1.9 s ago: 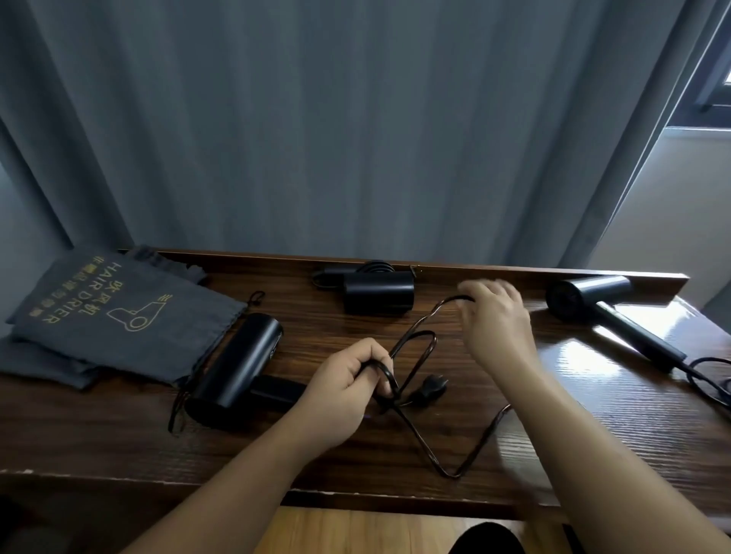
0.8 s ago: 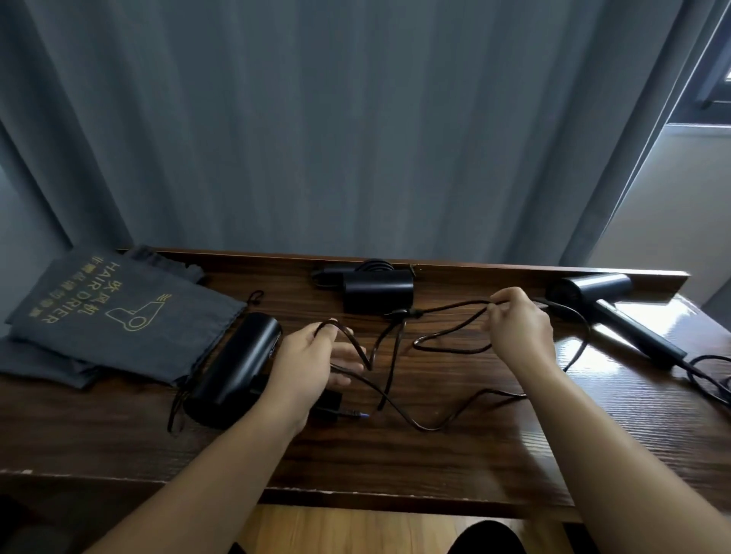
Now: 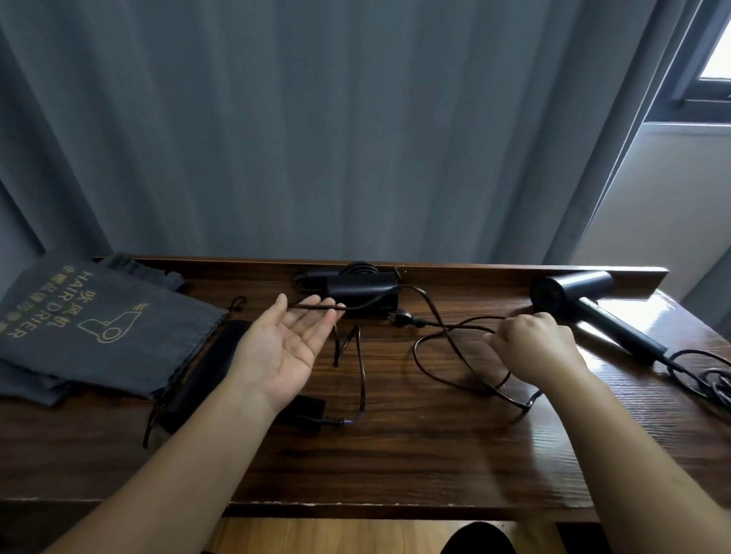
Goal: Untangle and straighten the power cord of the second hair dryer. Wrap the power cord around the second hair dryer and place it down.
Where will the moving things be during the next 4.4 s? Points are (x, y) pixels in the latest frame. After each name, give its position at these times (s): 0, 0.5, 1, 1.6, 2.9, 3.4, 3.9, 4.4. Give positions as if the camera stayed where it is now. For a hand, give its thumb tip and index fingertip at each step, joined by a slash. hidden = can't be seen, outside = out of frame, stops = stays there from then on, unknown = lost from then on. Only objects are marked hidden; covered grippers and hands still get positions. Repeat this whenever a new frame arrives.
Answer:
black folding hair dryer with cord: (212, 375) (219, 381) (225, 376) (231, 372) (252, 386) (312, 373) (309, 384) (315, 399)
left hand: (288, 296)/(321, 302) (372, 359)/(385, 337) (376, 343)/(400, 346) (373, 349)/(381, 326) (272, 346)/(221, 315) (335, 345)/(290, 295) (336, 358)/(301, 302) (347, 376)/(322, 313)
right hand: (485, 331)/(504, 346) (441, 398)/(459, 333) (487, 269)/(483, 278) (497, 255)/(490, 257) (441, 356)/(452, 351) (453, 343)/(464, 343) (434, 373)/(444, 354) (447, 312)/(434, 315)

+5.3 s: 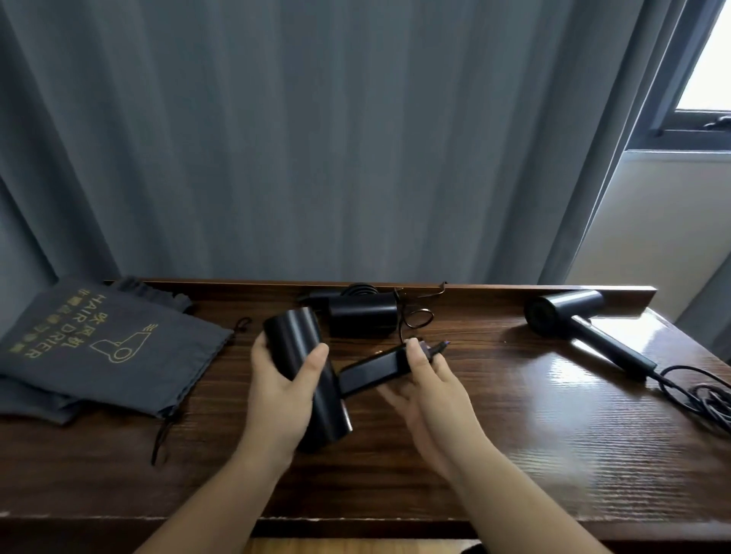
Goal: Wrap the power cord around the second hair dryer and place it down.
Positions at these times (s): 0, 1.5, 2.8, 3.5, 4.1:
black folding hair dryer with cord: (314, 379) (351, 391) (336, 359) (352, 367) (343, 407)
left hand: (322, 344)/(280, 318) (351, 361)/(363, 369) (327, 333)/(326, 331) (366, 377)/(348, 320) (344, 384)/(368, 362)
right hand: (408, 347)/(397, 344) (421, 354)/(431, 313) (402, 453)/(381, 412) (378, 408)/(376, 403) (417, 374)/(421, 374)

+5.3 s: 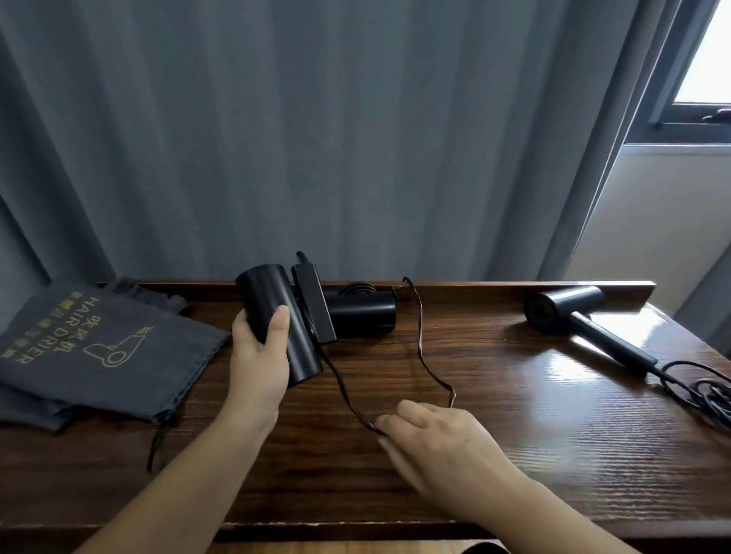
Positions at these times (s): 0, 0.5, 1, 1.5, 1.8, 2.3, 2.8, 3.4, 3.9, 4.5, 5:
black folding hair dryer with cord: (288, 322) (346, 381) (338, 394) (282, 314) (289, 321) (349, 383) (349, 386) (318, 334) (344, 331) (352, 422) (319, 366)
left hand: (282, 302)/(265, 296) (355, 386)/(350, 333) (341, 359)/(360, 343) (256, 292)/(276, 291) (287, 309)/(265, 292) (354, 385)/(352, 343) (344, 364)/(368, 343) (301, 308)/(317, 311) (354, 343)/(321, 294) (364, 400)/(381, 367) (308, 335)/(357, 352)
right hand: (381, 438)/(374, 426) (401, 360)/(429, 350) (420, 353)/(427, 362) (404, 418)/(407, 424) (386, 459)/(376, 455) (413, 341)/(422, 329) (432, 334)/(434, 347) (391, 419)/(408, 425) (389, 427)/(374, 411) (432, 385)/(442, 369) (432, 362)/(433, 367)

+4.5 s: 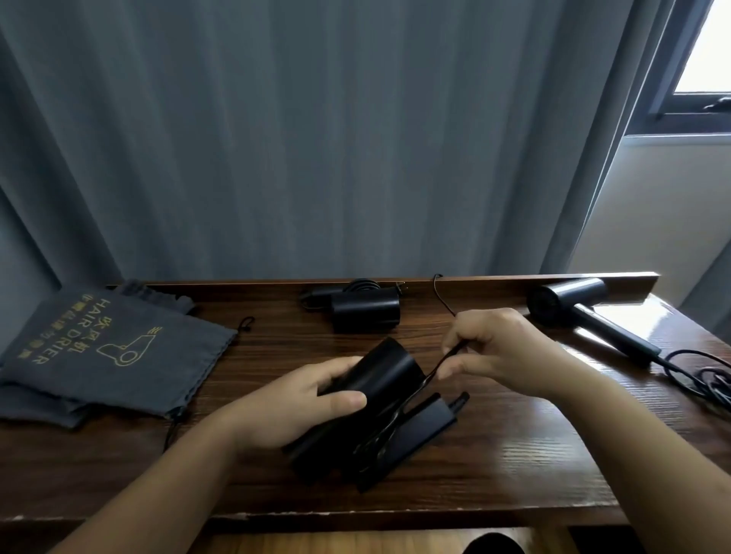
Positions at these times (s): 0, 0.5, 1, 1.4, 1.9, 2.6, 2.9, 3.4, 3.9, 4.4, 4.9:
black folding hair dryer with cord: (360, 414) (326, 361) (293, 330) (326, 331) (368, 397) (350, 336) (331, 335) (316, 319) (362, 393) (355, 340) (318, 319)
left hand: (370, 392)/(387, 360) (315, 329)/(363, 346) (272, 302)/(289, 308) (335, 334)/(316, 299) (368, 394)/(375, 349) (327, 319)/(349, 314) (305, 316)/(321, 313) (325, 328)/(299, 287) (362, 398)/(366, 346) (332, 323)/(354, 318) (328, 312)/(304, 286)
right hand: (437, 376)/(446, 361) (436, 355)/(438, 361) (415, 420)/(417, 427) (394, 423)/(395, 424) (438, 339)/(439, 329) (395, 373)/(383, 366) (382, 409)/(369, 415) (372, 418)/(359, 411) (432, 325)/(433, 320) (410, 353)/(413, 366) (381, 406)/(374, 403)

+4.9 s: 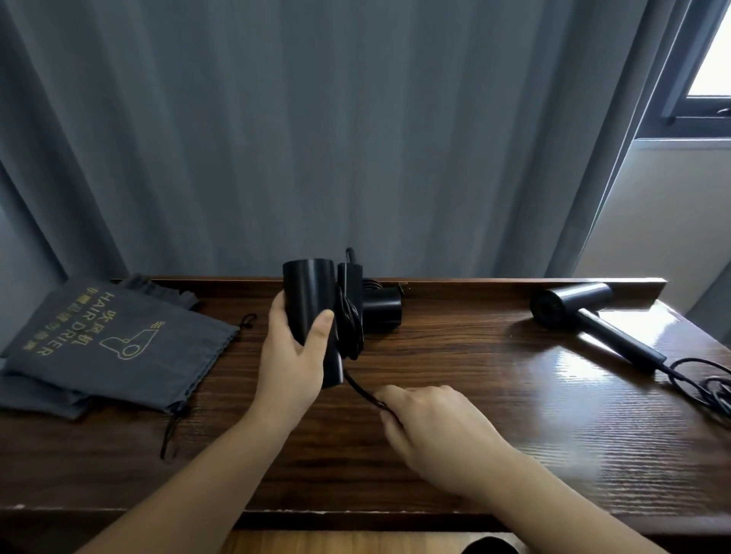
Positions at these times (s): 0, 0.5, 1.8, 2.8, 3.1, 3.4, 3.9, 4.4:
black folding hair dryer with cord: (319, 318) (367, 382) (361, 354) (344, 394) (350, 398) (349, 401) (311, 373) (271, 331)
left hand: (328, 311)/(305, 284) (377, 385)/(377, 336) (345, 334)/(356, 327) (333, 380)/(314, 342) (339, 419)/(343, 361) (332, 419)/(338, 366) (294, 412)/(292, 370) (278, 348)/(280, 312)
right hand: (379, 406)/(372, 403) (433, 372)/(406, 377) (378, 397)/(390, 334) (345, 437)/(362, 347) (357, 433)/(360, 350) (337, 454)/(356, 350) (329, 399)/(328, 342) (305, 369)/(307, 320)

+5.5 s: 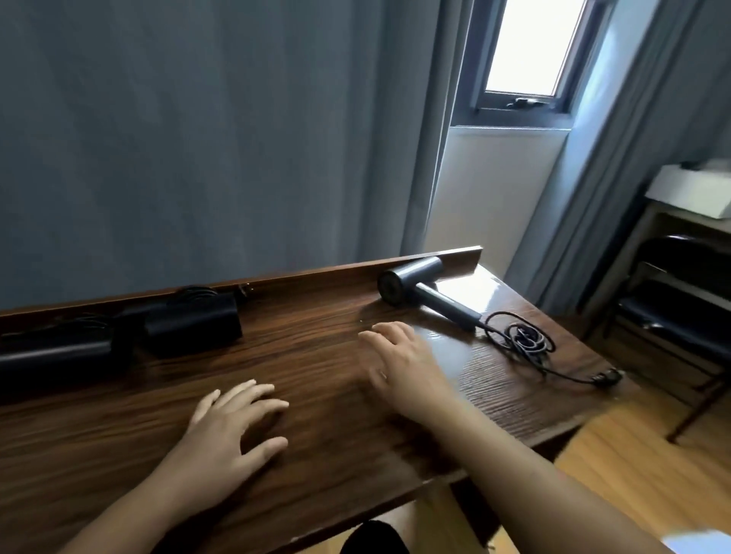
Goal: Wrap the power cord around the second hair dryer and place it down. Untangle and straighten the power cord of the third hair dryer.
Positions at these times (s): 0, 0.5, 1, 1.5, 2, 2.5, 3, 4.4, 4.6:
black hair dryer with cord: (420, 288) (423, 290) (359, 334) (208, 413) outside outside outside outside outside
left hand: (286, 441)/(292, 404) (288, 439)/(293, 403) (291, 436)/(292, 400) (245, 470)/(244, 402) (50, 529)/(63, 475) (209, 472)/(231, 402) (202, 380)/(201, 380) (217, 405)/(220, 386) (211, 408)/(220, 388)
right hand: (367, 364)/(364, 335) (447, 317)/(454, 308) (403, 367)/(401, 339) (277, 444)/(264, 399) (103, 486)/(86, 437) (295, 453)/(289, 399) (281, 325)/(278, 309) (239, 384)/(227, 368) (244, 382)/(226, 370)

